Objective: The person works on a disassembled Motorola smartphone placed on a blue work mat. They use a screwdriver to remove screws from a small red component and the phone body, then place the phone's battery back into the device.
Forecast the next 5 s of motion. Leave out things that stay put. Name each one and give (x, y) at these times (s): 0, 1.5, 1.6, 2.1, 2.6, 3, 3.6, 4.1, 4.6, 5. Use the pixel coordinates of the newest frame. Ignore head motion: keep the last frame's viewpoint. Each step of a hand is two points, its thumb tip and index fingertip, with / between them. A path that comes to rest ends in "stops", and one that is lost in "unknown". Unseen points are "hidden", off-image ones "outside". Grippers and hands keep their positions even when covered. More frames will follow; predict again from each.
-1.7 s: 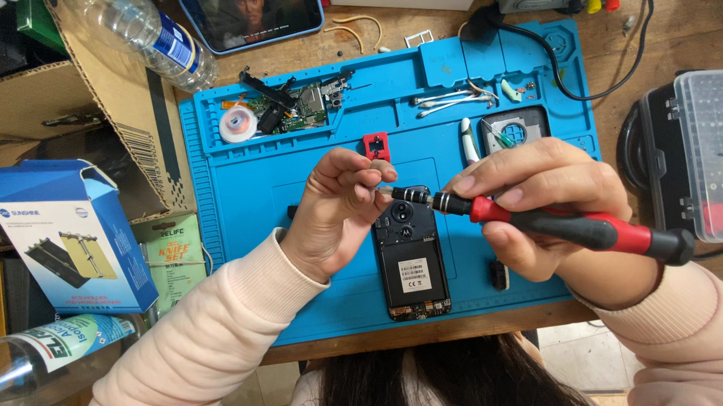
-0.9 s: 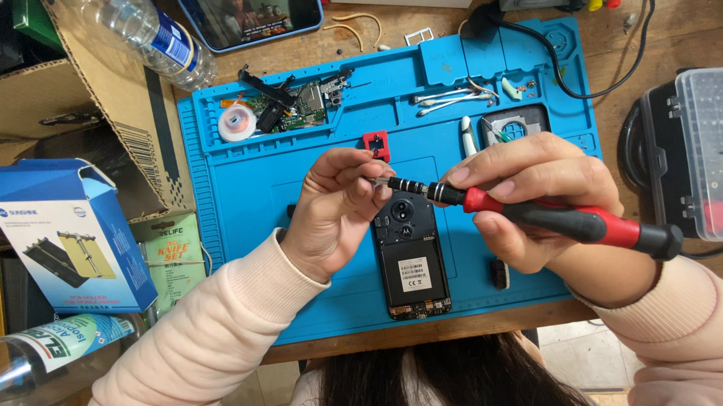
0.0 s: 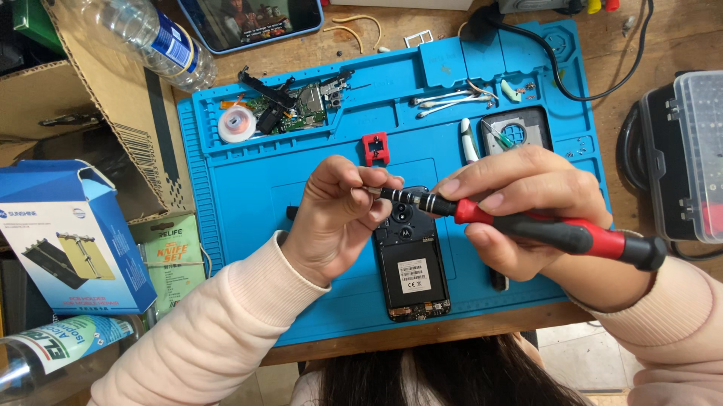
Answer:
red and black screwdriver: (520, 223) (512, 195) (512, 195) (508, 193) (506, 190) (522, 174) (511, 158) (474, 149) (473, 130) (470, 131)
left hand: (366, 196)/(357, 185) (359, 199)/(351, 186) (358, 200)/(350, 187) (362, 199)/(348, 185) (363, 194)/(350, 182) (359, 194)/(365, 160) (265, 124)/(335, 135) (273, 122)/(338, 139) (275, 122)/(334, 143) (276, 122)/(334, 145)
right hand: (474, 226)/(493, 205) (484, 207)/(494, 180) (482, 206)/(492, 179) (481, 205)/(491, 178) (480, 199)/(490, 176) (516, 185)/(516, 154) (465, 162)/(478, 150) (431, 155)/(438, 155) (439, 128)/(442, 136) (434, 130)/(440, 136)

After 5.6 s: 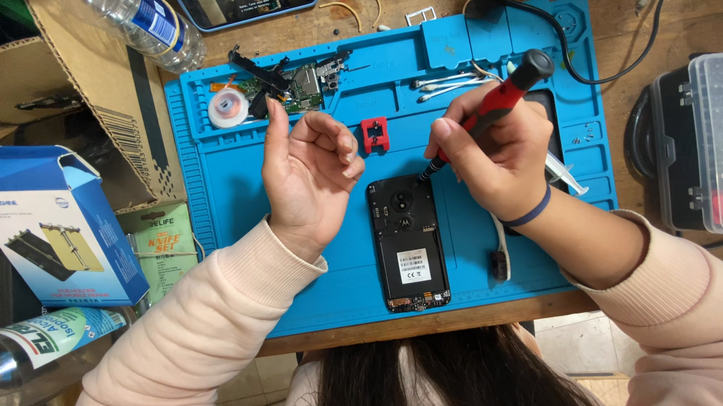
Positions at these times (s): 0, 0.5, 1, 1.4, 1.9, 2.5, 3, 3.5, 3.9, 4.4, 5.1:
red and black screwdriver: (478, 121) (478, 120) (470, 97) (469, 99) (470, 100) (473, 112) (475, 131) (474, 142) (458, 173) (466, 160) (452, 177)
left hand: (271, 106)/(332, 132) (273, 106)/(333, 132) (275, 105)/(334, 133) (276, 105)/(334, 133) (275, 105)/(334, 133) (290, 108)/(338, 134) (305, 115)/(346, 140) (401, 160)/(400, 158) (451, 213)/(487, 162) (473, 178)/(506, 136) (460, 162)/(488, 134)
right hand: (439, 124)/(445, 130) (439, 124)/(446, 129) (443, 87)/(449, 94) (443, 86)/(446, 95) (442, 92)/(445, 99) (441, 112)/(444, 114) (434, 141)/(437, 138) (427, 154)/(432, 149) (424, 185)/(446, 167) (427, 168)/(443, 164) (438, 178)/(434, 165)

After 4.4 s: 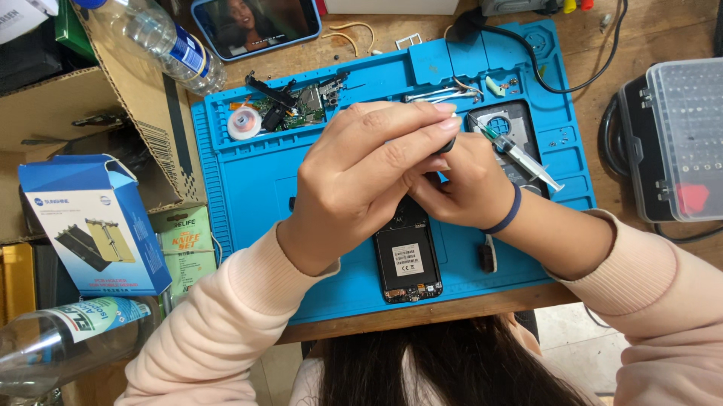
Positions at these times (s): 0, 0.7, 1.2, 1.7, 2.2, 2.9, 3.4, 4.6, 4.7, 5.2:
red and black screwdriver: (438, 152) (425, 165) (414, 175) (411, 176) (411, 177) (409, 172) (410, 179) hidden hidden hidden
left hand: (432, 157)/(454, 124) (422, 146)/(442, 124) (416, 146)/(439, 130) (413, 139)/(437, 132) (419, 146)/(441, 139) (411, 135)/(437, 136) (414, 141)/(438, 144) (428, 161)/(454, 147) (421, 156)/(449, 154) (408, 146)/(445, 164)
right hand: (413, 165)/(427, 162) (418, 170)/(416, 160) (425, 182)/(404, 131) (423, 185)/(400, 137) (415, 179)/(416, 163) (423, 184)/(405, 124) (425, 183)/(410, 148) (407, 189)/(446, 152) (419, 198)/(404, 136) (430, 179)/(422, 179)

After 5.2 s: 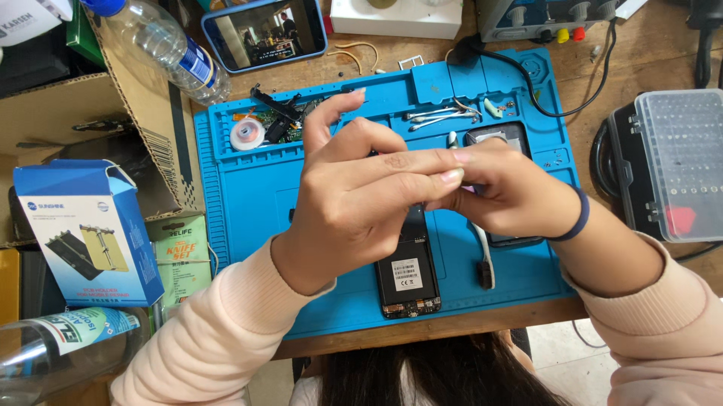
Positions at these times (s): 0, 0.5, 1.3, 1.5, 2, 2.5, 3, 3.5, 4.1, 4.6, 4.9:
left hand: (418, 163)/(453, 181) (423, 169)/(455, 181) (414, 175)/(461, 188) (417, 173)/(455, 188) (422, 181)/(465, 193) (433, 190)/(462, 187) (430, 181)/(462, 189) (415, 168)/(455, 182) (432, 170)/(466, 149) (395, 305)/(409, 322) (399, 315)/(401, 318)
right hand: (433, 195)/(426, 195) (416, 200)/(422, 207) (439, 203)/(421, 198) (414, 197)/(468, 180) (407, 206)/(446, 181) (408, 207)/(465, 190) (421, 200)/(441, 193) (430, 199)/(425, 188) (423, 186)/(450, 148) (413, 176)/(419, 123) (417, 178)/(425, 133)

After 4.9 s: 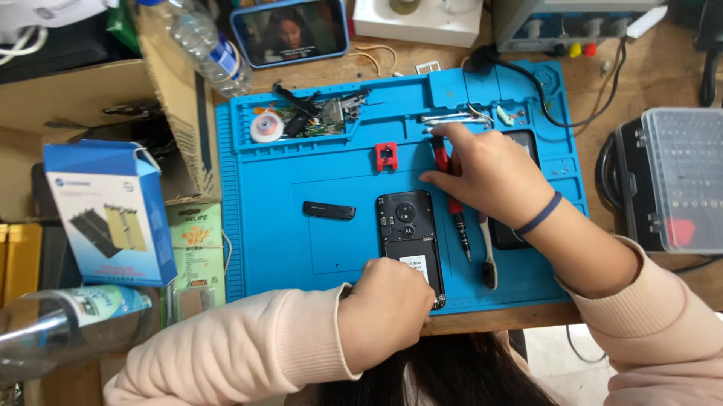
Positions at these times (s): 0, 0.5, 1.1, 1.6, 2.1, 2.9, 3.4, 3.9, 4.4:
small black plastic cover strip: (329, 210) (329, 210) (331, 222) (413, 288) (415, 295) (417, 289) stops
left hand: (404, 311)/(405, 315) (421, 293)/(399, 278) (319, 242)/(319, 221) (419, 302)/(415, 286) (405, 308)/(404, 302) (402, 304)/(402, 301) (405, 300)/(405, 299) stops
right hand: (427, 179)/(437, 136) (424, 171)/(418, 165) (483, 148)/(481, 138) (447, 304)/(442, 311) (442, 299)/(439, 307) (445, 295)/(439, 299) (445, 294)/(439, 297) (443, 292)/(442, 299) (438, 288)/(441, 300)

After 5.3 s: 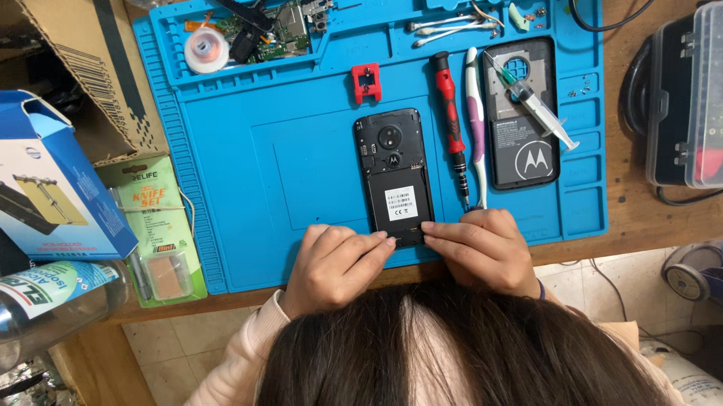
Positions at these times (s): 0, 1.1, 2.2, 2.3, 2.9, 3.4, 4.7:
syringe with green tip: (538, 111) (538, 111) (530, 107) (537, 115) (583, 111) hidden (588, 143)
black Motorola battery: (524, 149) (524, 149) (524, 149) (524, 149) (524, 149) (514, 146) (394, 223)
left hand: (388, 251)/(391, 246) (390, 254)/(390, 251) (395, 262)/(389, 234) (387, 260)/(380, 234) (375, 246)/(374, 228) (370, 245)/(376, 230) (395, 275)/(359, 198)
right hand: (438, 244)/(426, 245) (431, 247)/(422, 241) (531, 158)/(535, 137) (547, 138)/(552, 122) (577, 125)/(594, 100) (519, 190)/(520, 113) (400, 212)/(399, 181)

